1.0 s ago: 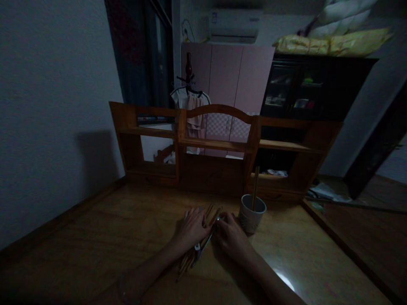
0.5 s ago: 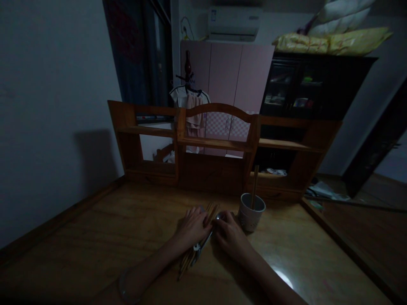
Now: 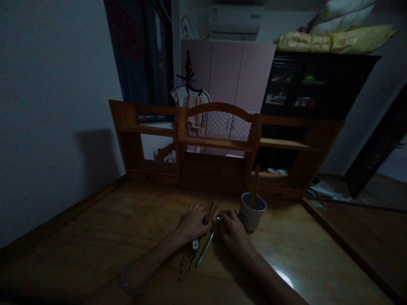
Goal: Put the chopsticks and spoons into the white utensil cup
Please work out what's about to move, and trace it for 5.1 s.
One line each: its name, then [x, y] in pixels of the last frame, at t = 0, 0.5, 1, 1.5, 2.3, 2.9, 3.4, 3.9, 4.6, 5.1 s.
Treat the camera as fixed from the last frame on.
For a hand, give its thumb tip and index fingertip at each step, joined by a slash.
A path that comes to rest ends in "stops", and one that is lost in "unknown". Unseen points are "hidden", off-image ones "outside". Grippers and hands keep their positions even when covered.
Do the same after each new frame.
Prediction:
pair of wooden chopsticks: hidden [201, 221] [195, 217] [195, 212] [224, 222] [242, 256] [244, 258] [245, 252] [248, 254] [240, 244]
left hand: [209, 222]/[206, 224] [205, 207]/[204, 213] [198, 199]/[198, 205] [197, 198]/[197, 204] [221, 223]/[220, 218] [244, 259]/[247, 247] [248, 263]/[250, 252] [248, 262]/[250, 254] [201, 191]/[201, 196] [197, 199]/[195, 205]
right hand: [224, 226]/[217, 220] [222, 225]/[217, 222] [211, 215]/[210, 217] [201, 213]/[205, 212] [234, 208]/[240, 215] [247, 248]/[244, 248] [248, 250]/[246, 247] [250, 246]/[246, 245] [248, 243]/[248, 244] [240, 232]/[242, 235]

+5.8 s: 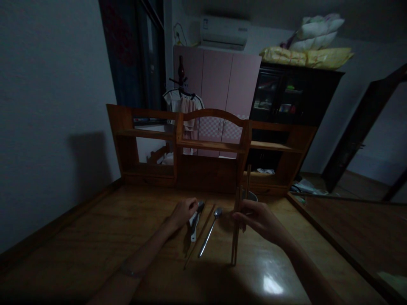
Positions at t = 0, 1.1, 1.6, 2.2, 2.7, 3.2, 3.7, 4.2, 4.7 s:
pair of wooden chopsticks: [237, 226] [238, 227] [238, 227] [241, 229] [244, 232] stops
wooden chopstick: hidden [195, 223] [195, 226] [213, 201] [240, 230] stops
left hand: [197, 205]/[197, 210] [204, 218]/[201, 215] [202, 218]/[199, 217] [213, 200]/[215, 200] [243, 235]/[243, 228] [248, 242]/[249, 232] [246, 243]/[248, 234] [249, 245]/[249, 237] [246, 246]/[244, 240]
right hand: [237, 215]/[239, 220] [239, 218]/[240, 221] [239, 218]/[240, 221] [242, 217]/[243, 221] [248, 221]/[247, 225] [250, 225]/[246, 227] [248, 225]/[245, 227] [247, 225]/[245, 226] [243, 226]/[246, 227]

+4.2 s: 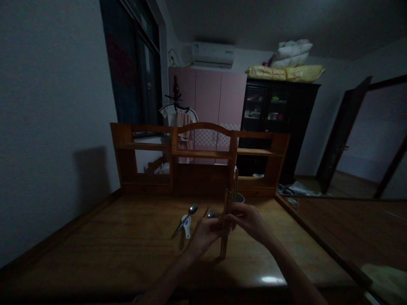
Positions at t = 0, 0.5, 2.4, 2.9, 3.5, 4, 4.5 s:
pair of wooden chopsticks: [227, 224] [227, 225] [229, 235] [243, 228] [255, 222] [256, 218] [254, 218]
wooden chopstick: [224, 224] [223, 225] hidden [194, 218] hidden hidden hidden
right hand: [228, 216]/[227, 218] [226, 218]/[229, 219] [227, 221]/[227, 223] [245, 221]/[245, 222] [255, 216]/[256, 221] [257, 213]/[256, 219] [255, 212]/[254, 216]

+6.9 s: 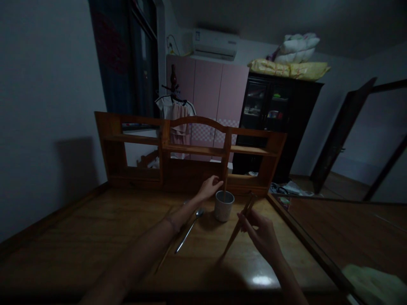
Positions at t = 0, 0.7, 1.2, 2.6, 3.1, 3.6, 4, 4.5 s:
pair of wooden chopsticks: [238, 226] [242, 206] [234, 169] [226, 189] [224, 183] stops
wooden chopstick: hidden [172, 244] [172, 244] [172, 244] [172, 244] [172, 244] [172, 243] [190, 212]
wooden chopstick: hidden [154, 205] hidden [149, 234] [149, 234] [149, 234] [148, 240] [166, 204]
wooden chopstick: [225, 183] [156, 205] hidden [151, 236] stops
left hand: [221, 184]/[221, 181] [168, 188]/[165, 182] unknown
right hand: [241, 216]/[243, 221] [247, 195]/[246, 195] [234, 162]/[235, 164] [223, 185]/[225, 190] [232, 176]/[233, 173] [185, 219]/[187, 218] [183, 215]/[187, 210] [192, 200]/[192, 206]

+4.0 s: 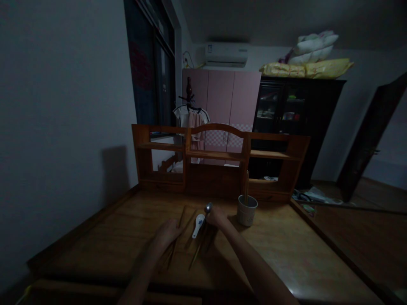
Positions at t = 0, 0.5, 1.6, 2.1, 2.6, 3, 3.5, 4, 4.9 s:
wooden chopstick: [200, 243] [218, 214] [235, 232] [235, 231] [233, 229] [234, 229] [235, 230] stops
wooden chopstick: [176, 239] [193, 206] [233, 232] [233, 232] [231, 230] [231, 229] [231, 231] [233, 231] [236, 232]
left hand: [184, 226]/[178, 230] [190, 216]/[189, 217] [240, 238]/[242, 236] [233, 250]/[237, 252] [235, 254]/[237, 256] [233, 258]/[235, 255] [233, 258]/[236, 253] [234, 258]/[236, 258] [231, 252]/[237, 257]
right hand: [207, 217]/[211, 213] [218, 202]/[219, 208] [237, 223]/[236, 223] [236, 223]/[236, 226] [235, 226]/[235, 229] [236, 225]/[236, 231] [234, 226]/[235, 226] stops

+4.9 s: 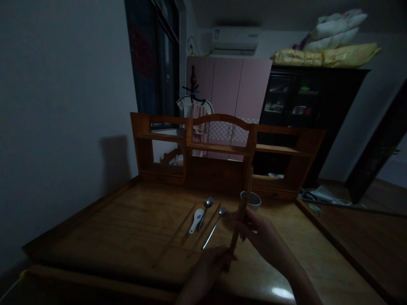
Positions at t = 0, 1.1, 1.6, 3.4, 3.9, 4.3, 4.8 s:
wooden chopstick: [238, 230] [270, 171] [261, 188] stops
wooden chopstick: [236, 230] [268, 170] [260, 187] stops
wooden chopstick: [176, 233] [176, 233] [176, 233] [176, 233] [176, 233] [179, 229] [163, 213]
left hand: [230, 252]/[236, 257] [229, 249]/[229, 240] [228, 252]/[228, 240] [230, 253]/[232, 254] [172, 239]/[170, 232] [165, 246]/[163, 248] [173, 238]/[171, 243]
right hand: [237, 223]/[236, 223] [268, 168]/[269, 170] [257, 185]/[259, 187] unknown

